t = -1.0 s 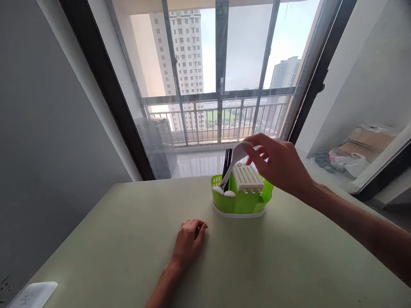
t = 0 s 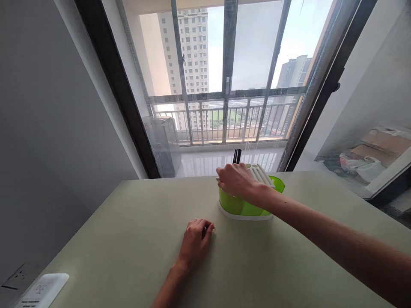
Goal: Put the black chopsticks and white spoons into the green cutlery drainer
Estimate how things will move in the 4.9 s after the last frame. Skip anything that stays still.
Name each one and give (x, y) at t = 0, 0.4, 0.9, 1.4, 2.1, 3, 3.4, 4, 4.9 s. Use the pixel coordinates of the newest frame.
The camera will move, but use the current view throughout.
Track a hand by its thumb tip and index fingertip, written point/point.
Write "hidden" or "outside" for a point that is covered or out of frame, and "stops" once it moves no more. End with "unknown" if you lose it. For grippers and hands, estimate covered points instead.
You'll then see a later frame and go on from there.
green cutlery drainer: (249, 201) (249, 201) (250, 199) (266, 194) (292, 188) (294, 186) stops
white spoon: (218, 180) (270, 171) stops
right hand: (220, 179)/(224, 181) (216, 171)/(226, 181) (242, 174)/(234, 170) (261, 172)/(255, 168) (293, 158)/(289, 164) (237, 231)/(232, 234) stops

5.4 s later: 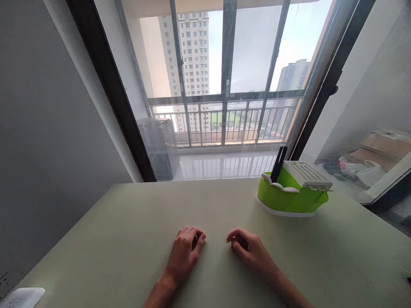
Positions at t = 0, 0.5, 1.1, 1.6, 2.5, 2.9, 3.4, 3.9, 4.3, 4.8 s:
green cutlery drainer: (292, 193) (292, 193) (292, 193) (292, 193) (292, 193) (290, 195) (248, 213) (234, 219) stops
bunch of black chopsticks: (278, 164) (278, 164) (278, 164) (278, 164) (278, 164) (278, 164) (278, 164) (278, 164) (217, 190) (212, 187)
left hand: (206, 234)/(206, 242) (205, 234)/(205, 243) (205, 234)/(206, 242) (205, 233)/(206, 242) (205, 233)/(206, 241) (206, 233)/(206, 242) (205, 232)/(204, 237) (174, 198)/(181, 197) (226, 172)/(223, 167) (211, 158)/(209, 162)
right hand: (233, 242)/(228, 245) (233, 242)/(228, 245) (233, 242)/(228, 245) (233, 241)/(228, 244) (325, 200)/(335, 198) (307, 199)/(311, 190) (266, 217)/(276, 203) (282, 223)/(276, 206) (279, 223)/(275, 212) (277, 222)/(273, 214)

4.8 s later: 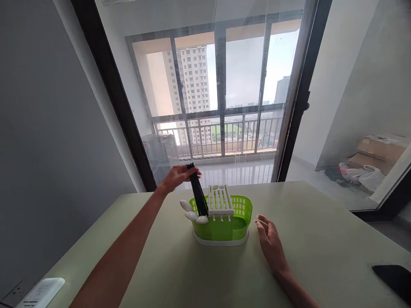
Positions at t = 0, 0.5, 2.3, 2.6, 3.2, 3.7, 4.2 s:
bunch of black chopsticks: (198, 191) hidden (117, 295) stops
right hand: (258, 222)/(258, 216) (257, 223)/(256, 218) (256, 227)/(256, 223) stops

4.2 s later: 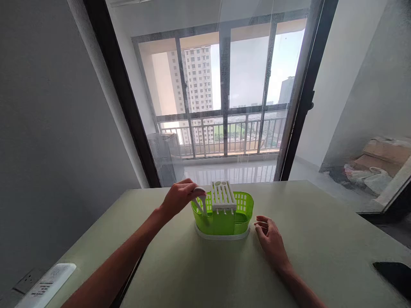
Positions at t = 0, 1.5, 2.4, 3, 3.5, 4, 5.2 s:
green cutlery drainer: (223, 214) (223, 214) (223, 214) (223, 214) (223, 214) (223, 214) (164, 202)
bunch of white spoons: (200, 202) hidden (159, 256) (159, 260) stops

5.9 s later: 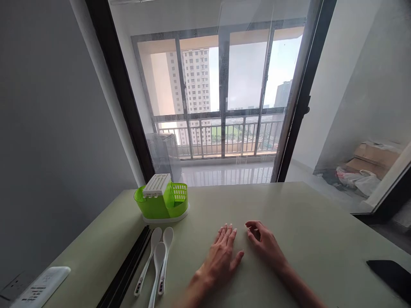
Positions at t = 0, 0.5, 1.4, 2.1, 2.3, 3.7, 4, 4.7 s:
left hand: (243, 255)/(239, 230) (238, 256)/(241, 235) (237, 256)/(240, 234) (237, 255)/(240, 235) (237, 255)/(240, 235) (237, 256)/(240, 235) (237, 270)/(238, 243) (123, 291)/(119, 273)
right hand: (249, 231)/(245, 226) (238, 243)/(231, 228) (238, 243)/(229, 228) (237, 242)/(230, 228) (237, 242)/(230, 228) (237, 242)/(230, 229) (237, 243)/(230, 232) (238, 245)/(231, 234)

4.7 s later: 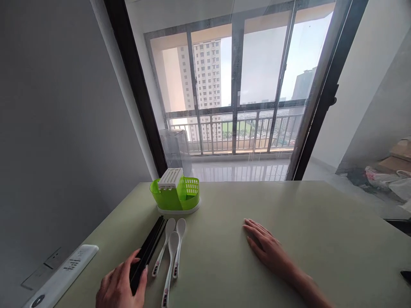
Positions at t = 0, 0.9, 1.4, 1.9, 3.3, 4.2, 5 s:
bunch of black chopsticks: (146, 251) (148, 247) (167, 242) (192, 236) (253, 257) stops
bunch of white spoons: (172, 250) (172, 250) (172, 250) (172, 250) (178, 237) (259, 231) (274, 244)
left hand: (142, 269)/(138, 254) (137, 264)/(132, 261) unknown
right hand: (249, 239)/(242, 228) (248, 238)/(240, 227) (248, 238)/(241, 226) (247, 238)/(240, 226) (250, 238)/(242, 220) (265, 218)/(255, 209) (258, 226)/(252, 226)

